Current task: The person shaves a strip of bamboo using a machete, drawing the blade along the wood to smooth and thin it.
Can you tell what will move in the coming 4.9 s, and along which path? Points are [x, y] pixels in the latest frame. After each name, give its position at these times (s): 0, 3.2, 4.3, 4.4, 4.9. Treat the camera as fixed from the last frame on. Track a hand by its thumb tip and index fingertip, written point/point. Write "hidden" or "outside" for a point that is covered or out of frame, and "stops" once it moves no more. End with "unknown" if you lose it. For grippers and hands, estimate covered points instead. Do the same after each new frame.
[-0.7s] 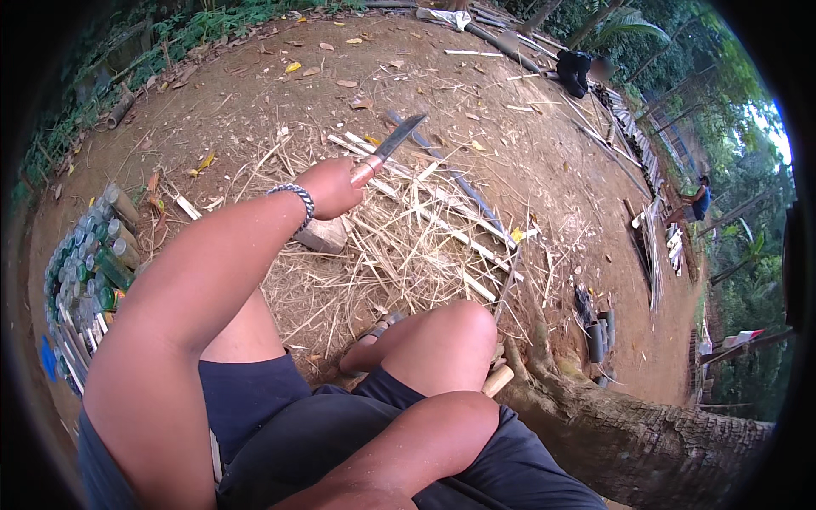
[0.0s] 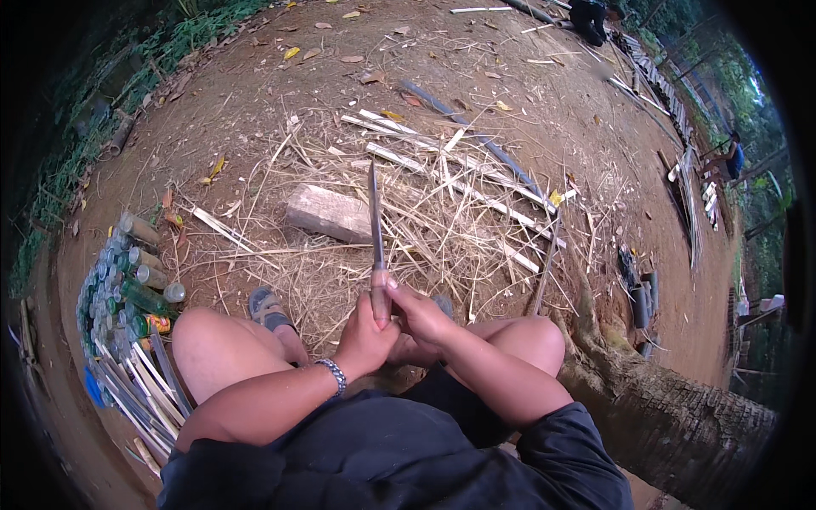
machete with wooden handle: [377, 242] [526, 329] [478, 46] [463, 42] [543, 68]
long flat bamboo strip: hidden hidden [409, 58] [399, 66] [304, 46]
right hand: [389, 287]/[382, 298] [499, 347]/[501, 356] [401, 79]/[423, 86] [389, 81]/[413, 80] [486, 84]/[500, 86]

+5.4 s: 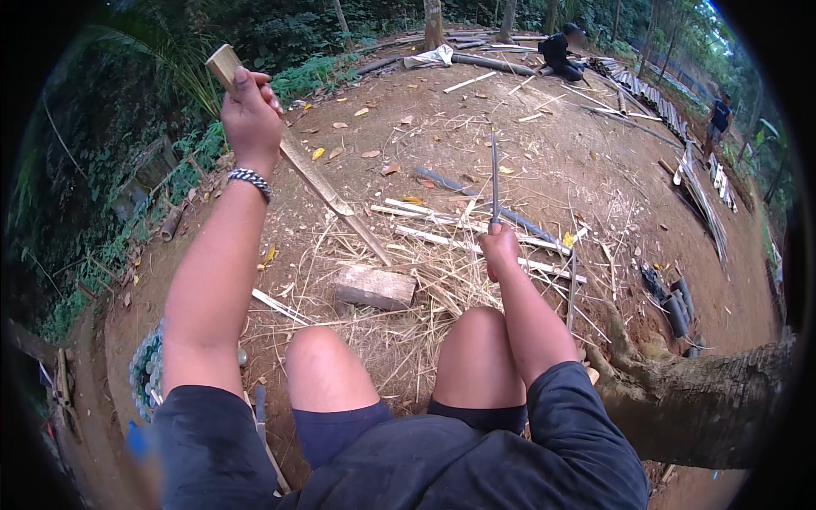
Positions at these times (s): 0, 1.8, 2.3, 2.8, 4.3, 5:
machete with wooden handle: [496, 208] [445, 258] [443, 262] [435, 305] [332, 307] [317, 311]
long flat bamboo strip: [310, 173] hidden hidden [304, 244] [241, 318] [259, 313]
right hand: [482, 235]/[493, 234] [431, 289]/[444, 290] [431, 293]/[438, 295] [414, 329]/[427, 333] [348, 350]/[350, 341] [356, 354]/[359, 349]

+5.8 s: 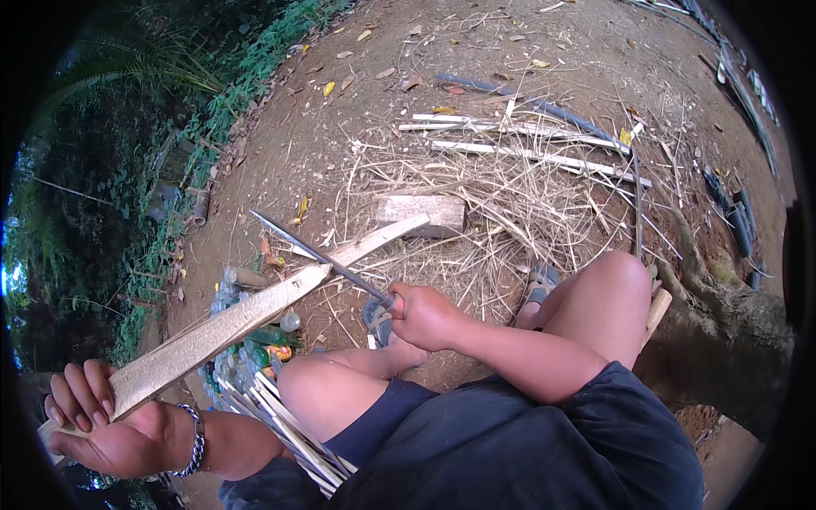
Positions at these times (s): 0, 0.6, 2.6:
machete with wooden handle: [345, 273] [339, 270] [452, 242]
right hand: [402, 307]/[403, 297] [402, 297]/[403, 290] [456, 269]/[458, 267]

